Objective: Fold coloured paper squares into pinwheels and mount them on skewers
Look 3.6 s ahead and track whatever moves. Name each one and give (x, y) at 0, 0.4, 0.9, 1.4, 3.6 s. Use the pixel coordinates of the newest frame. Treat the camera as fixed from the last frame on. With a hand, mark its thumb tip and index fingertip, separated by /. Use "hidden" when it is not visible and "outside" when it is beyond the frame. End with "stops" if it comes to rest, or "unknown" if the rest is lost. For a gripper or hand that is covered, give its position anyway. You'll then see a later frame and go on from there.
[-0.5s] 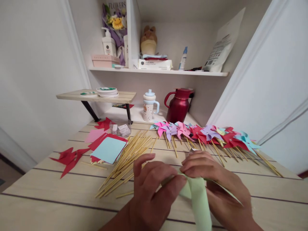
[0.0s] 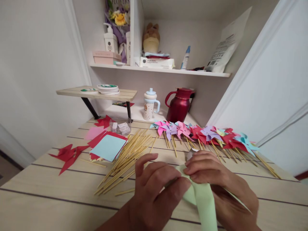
light green paper pinwheel: (196, 186) (193, 180) (186, 166) (190, 184) (191, 159)
left hand: (179, 183)/(190, 186) (171, 171)/(187, 176) (172, 163)/(175, 165) (171, 173)/(187, 177) (123, 184)/(128, 176)
right hand: (196, 182)/(194, 185) (188, 171)/(189, 176) (179, 168)/(182, 168) (197, 182)/(188, 180) (186, 163)/(186, 161)

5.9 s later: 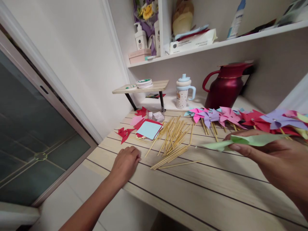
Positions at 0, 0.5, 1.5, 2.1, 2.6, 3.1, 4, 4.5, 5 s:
light green paper pinwheel: (237, 142) (235, 141) (250, 132) (233, 149) (233, 146) (237, 148) (238, 150) (239, 150) (249, 154)
wooden skewer: (153, 146) (153, 146) (195, 128) (204, 123) (213, 124) (223, 124) (225, 126) (227, 125) (233, 122)
left hand: (139, 159)/(139, 160) (153, 146)/(148, 144) (190, 128)/(185, 130) (196, 128)/(199, 130) (204, 137)/(211, 136) (206, 140)/(216, 134) (208, 141)/(220, 137) (204, 141)/(221, 136) (206, 143)/(218, 137)
right hand: (228, 145)/(234, 149) (228, 144)/(230, 144) (245, 134)/(244, 133) (254, 144)/(243, 143) (252, 142)/(239, 140) (258, 143)/(244, 140) (257, 146)/(244, 142) (258, 145)/(244, 141) (253, 145)/(257, 145)

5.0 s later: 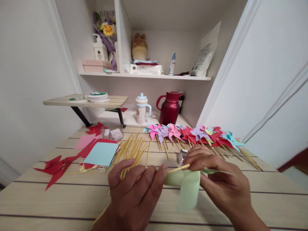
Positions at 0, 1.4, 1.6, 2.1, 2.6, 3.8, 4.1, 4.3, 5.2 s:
light green paper pinwheel: (189, 181) (175, 165) (164, 145) (148, 138) (149, 139) (157, 138) (154, 138) (153, 138) (148, 137)
wooden skewer: (171, 171) (161, 162) (147, 158) (143, 158) (144, 172) (154, 161) (154, 160) (154, 161) (152, 162)
left hand: (155, 179)/(165, 167) (150, 165)/(158, 158) (148, 158)/(153, 159) (146, 154)/(149, 157) (150, 155)/(152, 159) (160, 161)/(162, 162) (161, 162)/(162, 163) (162, 162)/(163, 164) (159, 161)/(160, 164)
right hand: (190, 169)/(192, 172) (186, 163)/(195, 142) (186, 157)/(202, 134) (162, 162)/(162, 166) (150, 178)/(146, 176) (150, 177)/(155, 182) (151, 176)/(156, 183) (153, 175)/(156, 183) (154, 169)/(155, 179)

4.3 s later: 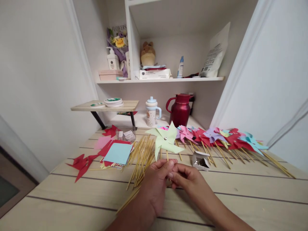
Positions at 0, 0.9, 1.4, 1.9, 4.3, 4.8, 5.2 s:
light green paper pinwheel: (165, 139) (160, 138) (159, 138) (159, 134) (224, 136) stops
wooden skewer: (167, 160) (166, 161) (165, 162) (170, 155) (239, 155) stops
left hand: (176, 161)/(177, 163) (173, 160)/(174, 163) (172, 159)/(172, 162) (174, 160)/(175, 160) (185, 181)/(187, 188) stops
right hand: (167, 173)/(170, 182) (169, 167)/(169, 177) (167, 174)/(172, 181) (173, 165)/(177, 174) (242, 162)/(241, 158) (247, 164)/(248, 161) (246, 163)/(248, 160)

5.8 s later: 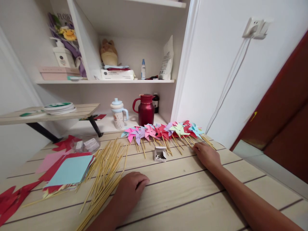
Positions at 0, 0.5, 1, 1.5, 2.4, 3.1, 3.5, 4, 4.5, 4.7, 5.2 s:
light blue paper square: (71, 169) (71, 169) (71, 169) (71, 169) (71, 169) (78, 171) (60, 166) (124, 156) (147, 161) (147, 163) (145, 169)
left hand: (147, 180)/(150, 185) (147, 180)/(150, 185) (146, 180)/(150, 186) (147, 180)/(150, 184) (99, 194)/(105, 177) (78, 183)/(75, 164) (46, 178)/(52, 175) (120, 166)/(126, 160) (132, 173)/(130, 158) (117, 160)/(121, 151) (125, 164)/(141, 164)
right hand: (194, 148)/(195, 152) (193, 148)/(195, 152) (194, 145)/(196, 151) (194, 147)/(194, 153) (163, 187)/(164, 184) (164, 190)/(163, 186) (162, 186)/(163, 186) (141, 148)/(134, 155) (149, 153)/(149, 149) (147, 154)/(148, 147) (146, 159)/(146, 154)

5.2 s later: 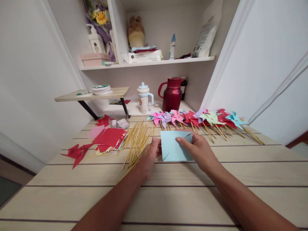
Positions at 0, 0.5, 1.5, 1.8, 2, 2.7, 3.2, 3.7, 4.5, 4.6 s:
light blue paper square: (176, 146) (163, 140) (171, 144) (171, 146) (169, 148) (165, 146) (164, 145) (166, 143) (168, 141) (169, 142)
left hand: (158, 138)/(171, 142) (156, 138)/(153, 137) (157, 136)/(171, 138) (155, 135)/(171, 141) (163, 141)/(169, 145) (160, 140)/(161, 140) (159, 140)/(161, 140) (160, 140)/(163, 140) (167, 146)/(167, 142) (169, 147)/(167, 141)
right hand: (176, 138)/(175, 134) (170, 146)/(172, 131) (177, 139)/(178, 133) (177, 141)/(178, 134) (175, 143)/(176, 134) (170, 149)/(178, 124) (169, 154)/(165, 141) (169, 153)/(167, 151) (171, 149)/(173, 152) (172, 149)/(174, 152)

